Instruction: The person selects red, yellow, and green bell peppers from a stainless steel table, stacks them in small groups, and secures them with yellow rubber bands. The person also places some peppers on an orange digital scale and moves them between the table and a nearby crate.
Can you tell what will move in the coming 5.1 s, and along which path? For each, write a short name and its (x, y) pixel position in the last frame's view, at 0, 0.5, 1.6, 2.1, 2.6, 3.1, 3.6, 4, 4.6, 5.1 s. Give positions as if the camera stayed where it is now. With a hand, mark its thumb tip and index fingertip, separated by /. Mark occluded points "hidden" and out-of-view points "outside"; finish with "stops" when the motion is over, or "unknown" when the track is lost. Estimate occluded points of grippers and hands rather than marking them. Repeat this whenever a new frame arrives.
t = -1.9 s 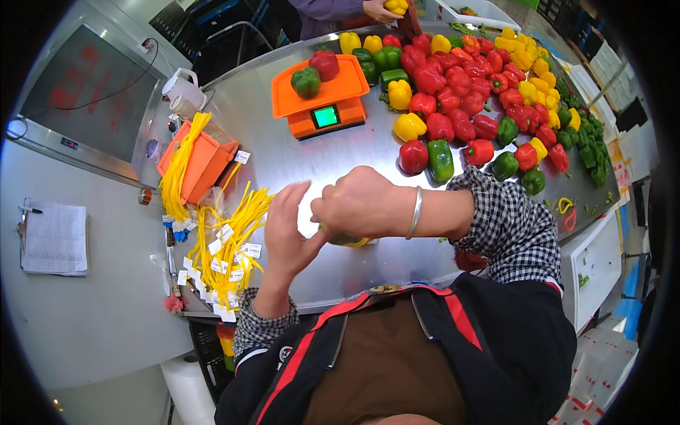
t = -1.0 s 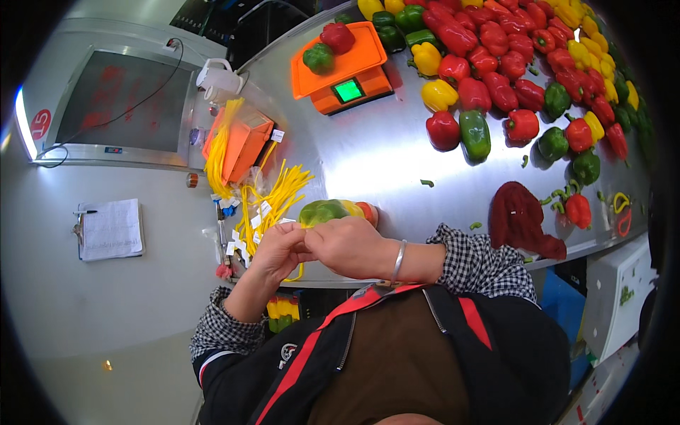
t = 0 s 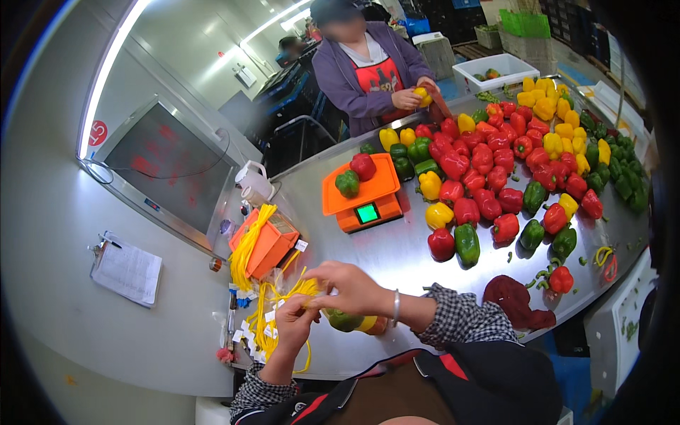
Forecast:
netted pack of three peppers: (355, 321) (358, 316) (355, 315) (353, 306) (369, 300) (358, 299) (347, 304) (340, 306) (349, 299) (315, 374)
left hand: (320, 305)/(320, 303) (346, 313)/(338, 279) (331, 288)/(330, 292) (332, 293)/(334, 291) (352, 298)/(359, 291) (338, 280)/(337, 275) (330, 287)/(326, 293) (325, 294)/(322, 295) (334, 291)/(329, 269) (283, 380)/(294, 360)
right hand: (314, 307)/(306, 284) (323, 294)/(332, 292) (344, 291)/(343, 290) (341, 293)/(343, 289) (358, 287)/(363, 285) (342, 286)/(346, 279) (333, 292)/(337, 281) (334, 293)/(330, 288) (341, 256)/(338, 256) (289, 304)/(289, 312)

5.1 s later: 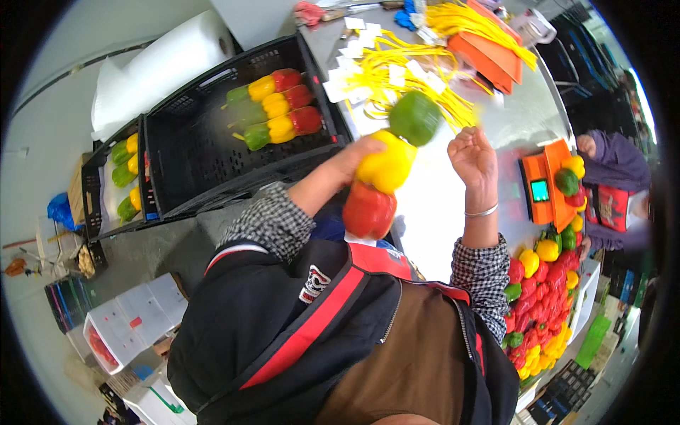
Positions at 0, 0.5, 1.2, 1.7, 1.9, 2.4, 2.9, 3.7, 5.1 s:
netted pack of three peppers: (387, 163) (278, 149) (294, 157) hidden hidden hidden hidden hidden hidden
round yellow bell pepper: (528, 262) (528, 262) (528, 262) (528, 262) (524, 246) (528, 247) (563, 218) (568, 199) (568, 199)
lobed yellow bell pepper: (574, 167) (574, 167) (574, 167) (574, 167) (574, 167) (574, 167) (574, 167) (524, 123) (464, 229)
dark red bell pepper: (575, 197) (575, 197) (575, 197) (575, 197) (575, 197) (575, 197) (575, 197) (550, 128) (486, 214)
left hand: (378, 136)/(400, 132) (262, 136)/(278, 132) (247, 137)/(247, 160) (367, 85)/(361, 65) (443, 143)/(450, 121) (440, 158)/(448, 144) (470, 129)/(476, 117) (534, 132)/(542, 125) (486, 212)/(507, 191)
right hand: (484, 125)/(479, 128) (454, 178)/(450, 181) (477, 226)/(472, 229) (524, 268)/(536, 274) (514, 248)/(529, 250) (518, 248)/(534, 248) (555, 216)/(566, 228) (508, 122)/(534, 137) (475, 276)/(490, 274)

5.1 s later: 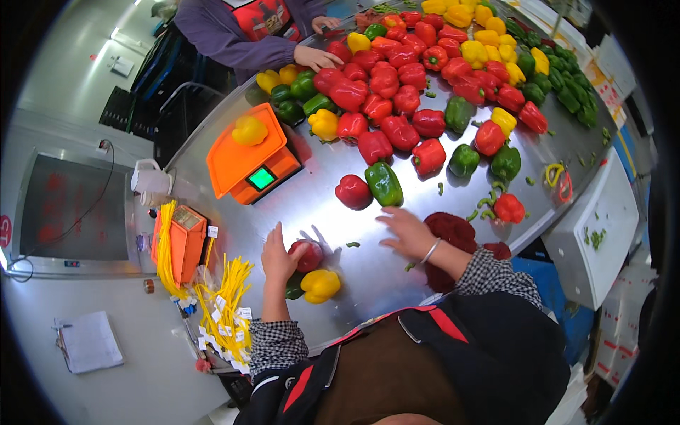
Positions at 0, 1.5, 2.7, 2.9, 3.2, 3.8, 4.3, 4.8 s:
yellow bell pepper with stem: (324, 124) (191, 175) (254, 146) (321, 146) (327, 154) (341, 155) stops
large yellow bell pepper: hidden hidden (477, 52) (477, 52) (477, 52) (478, 43) (360, 178) (291, 206)
left hand: (307, 246)/(280, 224) (207, 174)/(177, 171) (268, 159)/(234, 136) (329, 161)/(302, 132) (339, 163)/(310, 146) (347, 184)/(320, 164) (366, 194)/(353, 159) (312, 215)/(279, 194)
right hand: (381, 242)/(376, 218) (253, 121)/(222, 80) (421, 156)/(419, 134) (463, 151)/(466, 132) (482, 78)/(490, 65) (479, 41)/(485, 37) (367, 159)/(360, 162) (406, 209)/(400, 208)

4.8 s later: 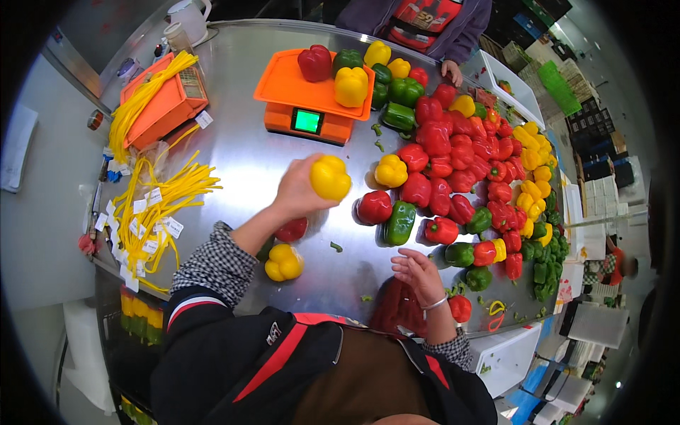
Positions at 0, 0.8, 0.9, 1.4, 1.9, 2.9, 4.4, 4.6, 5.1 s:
round yellow bell pepper: (352, 86) (352, 84) (351, 83) (412, 136) (396, 135) stops
large yellow bell pepper: (330, 177) (317, 79) stops
long red bell pepper: (433, 138) (433, 138) (433, 138) (433, 138) (433, 138) (433, 138) (485, 151) (463, 154) (429, 130)
red bell pepper with green stem: (428, 110) (428, 110) (428, 110) (428, 110) (428, 110) (428, 110) (428, 110) (435, 115) (384, 100)
left hand: (336, 200)/(322, 155) (324, 97)/(296, 68) (317, 100)/(281, 65) (212, 153)/(184, 135) (228, 179)/(207, 159) (242, 188)/(228, 163) (426, 117)/(417, 88) (428, 127)/(430, 102) (368, 86)/(364, 81)
right hand: (408, 257)/(399, 250) (341, 99)/(366, 68) (342, 96)/(367, 68) (404, 141)/(433, 127) (383, 143)/(410, 124) (464, 297)/(483, 295) (488, 161)/(492, 136) (464, 160)/(475, 138) (423, 140)/(440, 116)

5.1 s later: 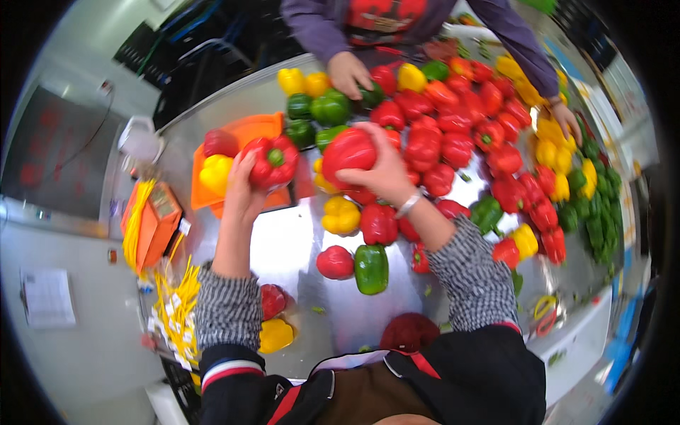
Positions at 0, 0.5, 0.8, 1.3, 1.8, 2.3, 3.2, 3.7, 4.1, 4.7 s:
long red bell pepper: (348, 156) (401, 111) (424, 148) (424, 148) hidden hidden hidden hidden hidden hidden
red bell pepper with green stem: (270, 163) (316, 187) (360, 156) hidden hidden hidden hidden hidden hidden hidden
small orange-red bell pepper: (481, 331) (481, 331) (481, 331) (481, 331) (461, 324) (498, 281) stops
dark red cloth: (409, 333) (409, 333) (409, 333) (409, 333) (409, 333) (408, 335) (424, 306) (368, 325) (468, 285) (415, 298)
round green bell pepper: (466, 274) (466, 274) (466, 274) (466, 274) (466, 274) (466, 274) (466, 274) (466, 274) (468, 244) (377, 310)
blocky red bell pepper: (432, 255) (432, 255) (432, 255) (432, 255) (432, 255) (432, 255) (432, 255) (442, 258) (444, 257) (448, 254)
left hand: (254, 153)/(259, 142) (305, 168)/(309, 162) (352, 151)/(342, 139) (344, 226)/(346, 211) (306, 338)/(306, 324) (330, 369)/(328, 356) (330, 350)/(329, 340) (456, 287)/(469, 260) (460, 260)/(476, 228) (373, 323)/(381, 296)
right hand: (343, 174)/(358, 127) (403, 117)/(406, 86) (493, 166)/(494, 154) (493, 326)/(510, 307) (463, 330)/(478, 313) (399, 362)/(398, 342) (427, 314)/(423, 298) (367, 353)/(355, 343) (478, 308)/(475, 297) (421, 324)/(414, 312)

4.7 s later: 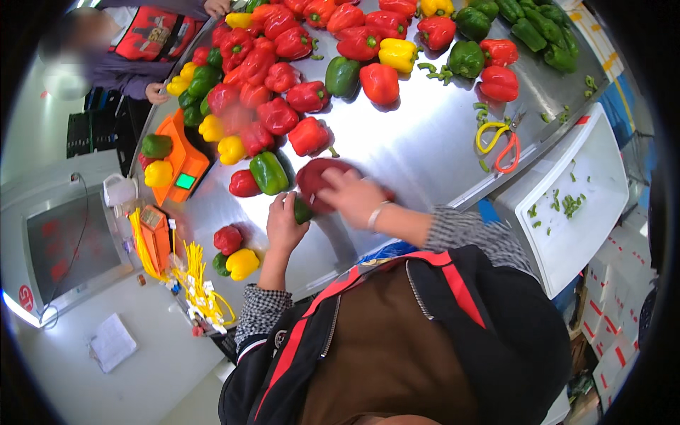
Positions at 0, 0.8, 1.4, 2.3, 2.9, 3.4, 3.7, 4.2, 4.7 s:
small orange-red bell pepper: (498, 84) (498, 84) (498, 84) (498, 84) (504, 94) (437, 94) stops
dark red cloth: (327, 183) (407, 146) (400, 168) stops
round green bell pepper: (300, 208) hidden hidden hidden (264, 238) stops
dark green bell pepper: (342, 76) (348, 70) (336, 107) (333, 91) hidden hidden hidden hidden hidden
orange-red bell pepper: (379, 84) (379, 84) (404, 71) (315, 63) (329, 75) stops
tapered green bell pepper: (465, 60) (465, 60) (465, 60) (465, 60) (465, 60) (480, 19) outside (251, 69) (181, 63)
plump green bell pepper: (473, 23) (473, 23) (473, 23) (473, 23) (473, 23) (473, 23) (473, 23) outside (247, 41)
left hand: (306, 222)/(294, 194) (356, 92)/(352, 68) (381, 102)/(376, 102) (337, 95)/(322, 76) (232, 40)/(216, 37) (440, 65)/(426, 44) (376, 35)/(367, 23) (229, 88)/(234, 83) (273, 68)/(208, 68)
right hand: (340, 204)/(327, 196) (421, 169)/(407, 148) (401, 93)/(406, 50) (330, 75)/(333, 52) (507, 87)/(519, 85) (427, 59)/(439, 41) (439, 32)/(454, 6) outside (237, 31)/(246, 35)

